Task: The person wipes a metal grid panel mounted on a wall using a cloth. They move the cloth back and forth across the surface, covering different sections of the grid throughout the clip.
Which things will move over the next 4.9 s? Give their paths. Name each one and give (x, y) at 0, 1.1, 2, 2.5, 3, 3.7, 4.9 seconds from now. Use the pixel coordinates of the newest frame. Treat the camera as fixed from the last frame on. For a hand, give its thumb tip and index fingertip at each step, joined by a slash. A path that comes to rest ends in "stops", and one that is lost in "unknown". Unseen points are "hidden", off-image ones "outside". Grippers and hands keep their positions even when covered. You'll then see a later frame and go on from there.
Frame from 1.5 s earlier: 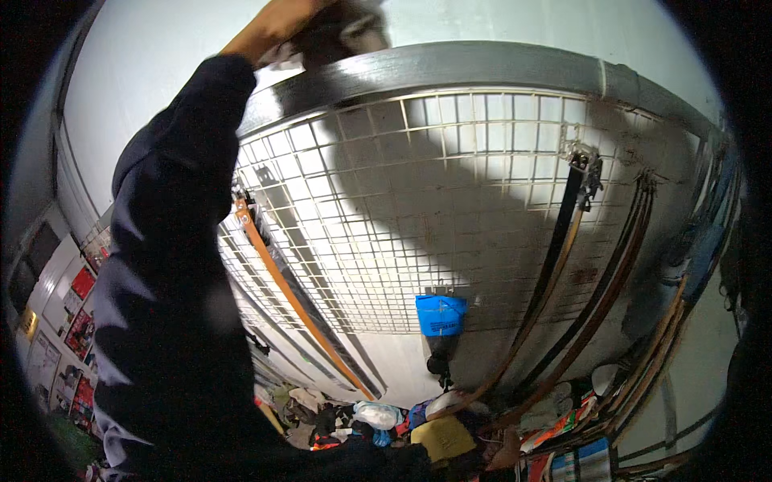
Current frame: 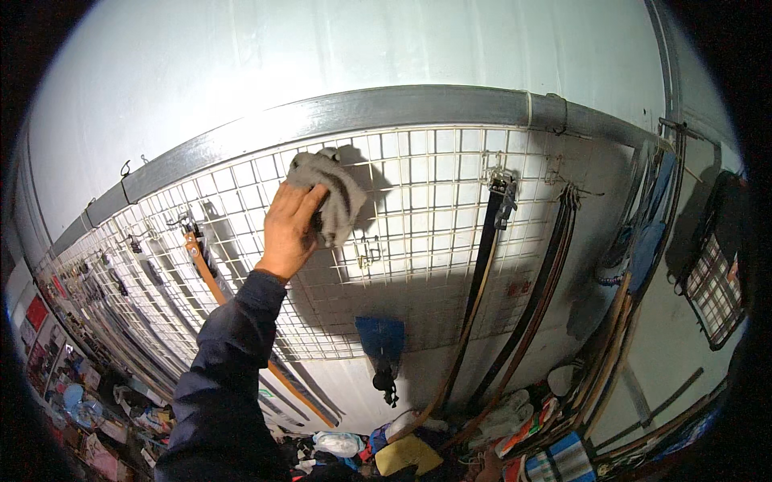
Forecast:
grey cloth: (330, 193) (299, 177) (263, 183) (468, 153) (467, 155) (422, 166) (278, 177)
left hand: (315, 221)/(325, 184) (281, 206)/(283, 165) (252, 204)/(247, 166) (453, 174)/(494, 145) (455, 165)/(474, 142) (415, 168)/(433, 149) (276, 201)/(261, 160)
right hand: (479, 451)/(471, 451) (481, 444)/(474, 439) (487, 445)/(479, 440) (478, 463)/(472, 457) (476, 466)/(469, 458) (485, 437)/(474, 432) (487, 437)/(473, 436)

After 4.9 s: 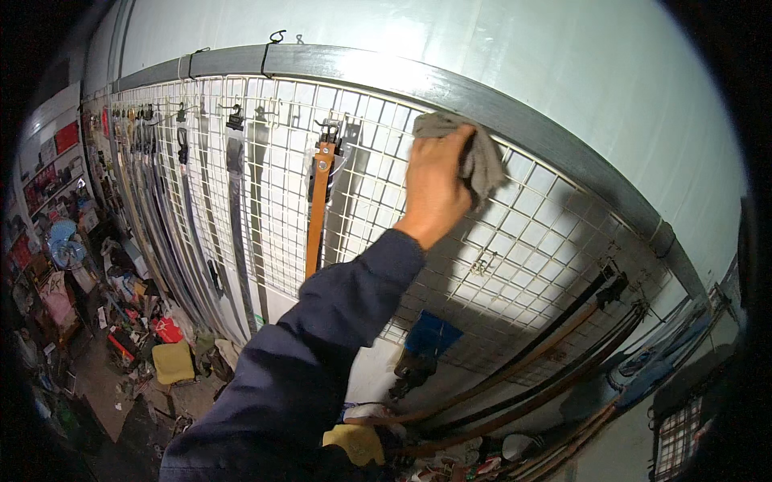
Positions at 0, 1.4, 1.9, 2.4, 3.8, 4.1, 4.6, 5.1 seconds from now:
grey cloth: (468, 154) (419, 146) (439, 145) (429, 167) (500, 197) (474, 196) (513, 212) (544, 215)
left hand: (448, 172)/(464, 128) (399, 134)/(399, 87) (437, 165)/(460, 141) (407, 157)/(403, 123) (492, 163)/(507, 142) (460, 180)/(460, 146) (513, 175)/(534, 163) (532, 211)/(556, 194)
right hand: (450, 462)/(439, 456) outside (458, 481)/(438, 481) (450, 479)/outside outside outside outside outside

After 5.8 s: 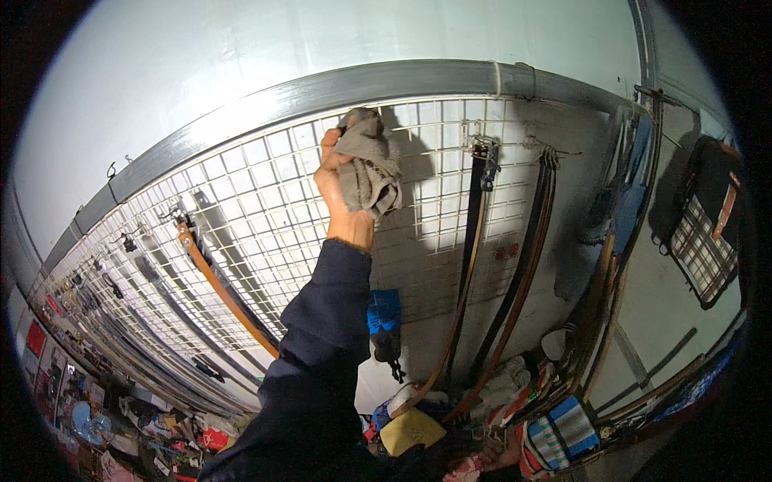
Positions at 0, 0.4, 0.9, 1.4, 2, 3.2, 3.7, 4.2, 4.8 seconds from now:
grey cloth: (368, 163) (380, 139) (392, 158) (430, 128) (428, 169) (343, 184) (276, 204) (240, 215) (259, 209)
left hand: (350, 159)/(338, 131) (401, 163)/(410, 133) (370, 145)/(368, 112) (456, 164)/(468, 133) (417, 174)/(432, 162) (309, 160)/(308, 132) (252, 203)/(233, 178) (279, 201)/(274, 185) (297, 204)/(297, 192)
right hand: (511, 426)/(500, 432) (499, 436)/(495, 449) (507, 430)/(493, 447) (506, 434)/(496, 451) (523, 428)/(510, 429) (515, 419)/(500, 424) (521, 418)/(495, 419) (508, 410)/(488, 412) (499, 406)/(480, 421)

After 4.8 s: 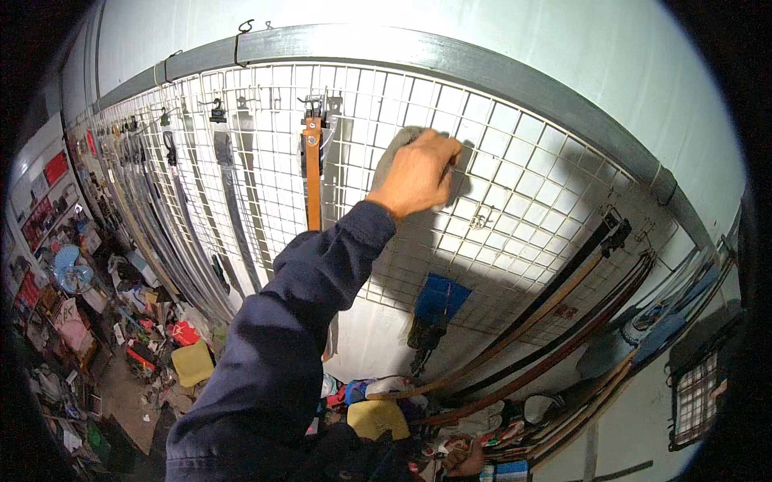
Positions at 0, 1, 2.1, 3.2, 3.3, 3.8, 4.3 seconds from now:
grey cloth: (404, 151) (407, 234) (374, 406) (349, 393) (349, 389) (367, 232) (404, 152)
small metal wire hooks: (449, 448) (449, 459) (394, 416) (385, 419) (386, 416) (411, 422) (428, 428)
left hand: (445, 169)/(454, 159) (403, 219)/(416, 204) (371, 406)/(383, 397) (345, 384)/(358, 373) (350, 382)/(357, 371) (372, 250)/(361, 229) (392, 132)/(388, 115)
right hand: (474, 437)/(451, 442) (472, 439)/(463, 458) (377, 418)/(382, 396) (376, 417)/(374, 405) (380, 418)/(376, 409) (405, 411)/(404, 407) (422, 414)/(423, 412)

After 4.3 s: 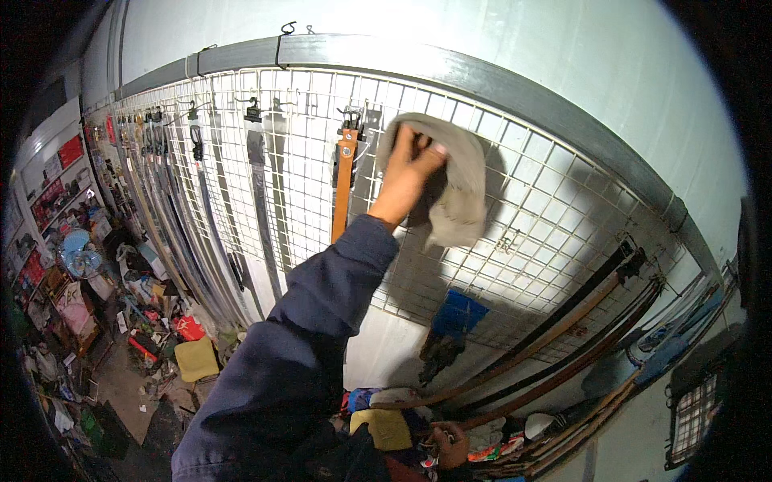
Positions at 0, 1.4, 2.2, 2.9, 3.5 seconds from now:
grey cloth: (444, 172) (412, 214) (386, 177) (389, 234) (394, 256)
small metal wire hooks: (439, 439) (436, 450) (436, 448) (437, 455) (436, 456)
left hand: (435, 152)/(430, 133) (424, 228)/(422, 215) (422, 177)/(409, 147) (413, 234)/(415, 210) (416, 260)/(421, 236)
right hand: (435, 425)/(434, 423) (430, 438)/(428, 436) (430, 435)/(429, 435) (433, 442)/(429, 444) (432, 447)/(431, 447)

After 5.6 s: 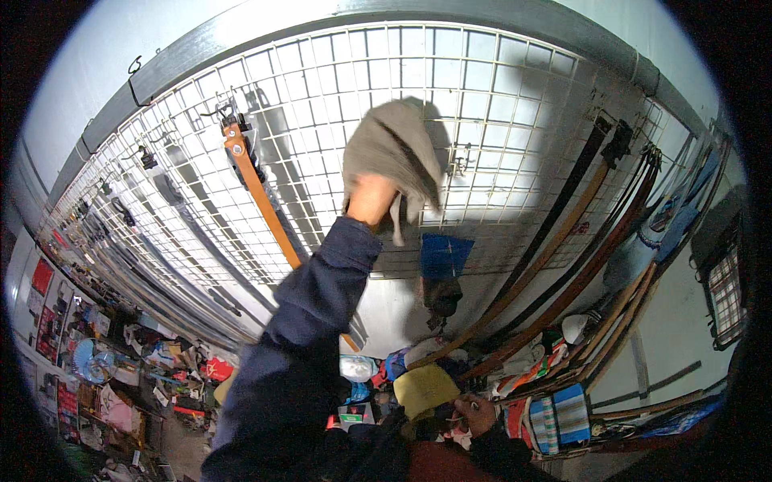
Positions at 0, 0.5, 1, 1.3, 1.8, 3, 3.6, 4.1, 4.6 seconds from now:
grey cloth: (393, 153) (389, 178) (377, 179) (382, 185) (371, 178) (314, 144) (373, 156) (399, 153) (431, 148)
small metal wire hooks: (466, 410) (456, 411) (469, 416) (470, 414) (478, 418) (482, 420) (470, 411) (476, 411) hidden
left hand: (391, 163)/(389, 146) (393, 179)/(392, 163) (374, 172)/(375, 153) (381, 187)/(384, 167) (364, 170)/(369, 150) (298, 130)/(298, 111) (340, 135)/(350, 126) (401, 136)/(402, 125) (429, 153)/(427, 147)
right hand: (460, 405)/(455, 405) (454, 402)/(446, 400) (464, 410)/(457, 408) (468, 407)/(460, 406) (472, 411)/(469, 407) (482, 413)/(476, 413) (466, 407)/(466, 403) (478, 401)/(467, 403) (486, 406)/(471, 411)

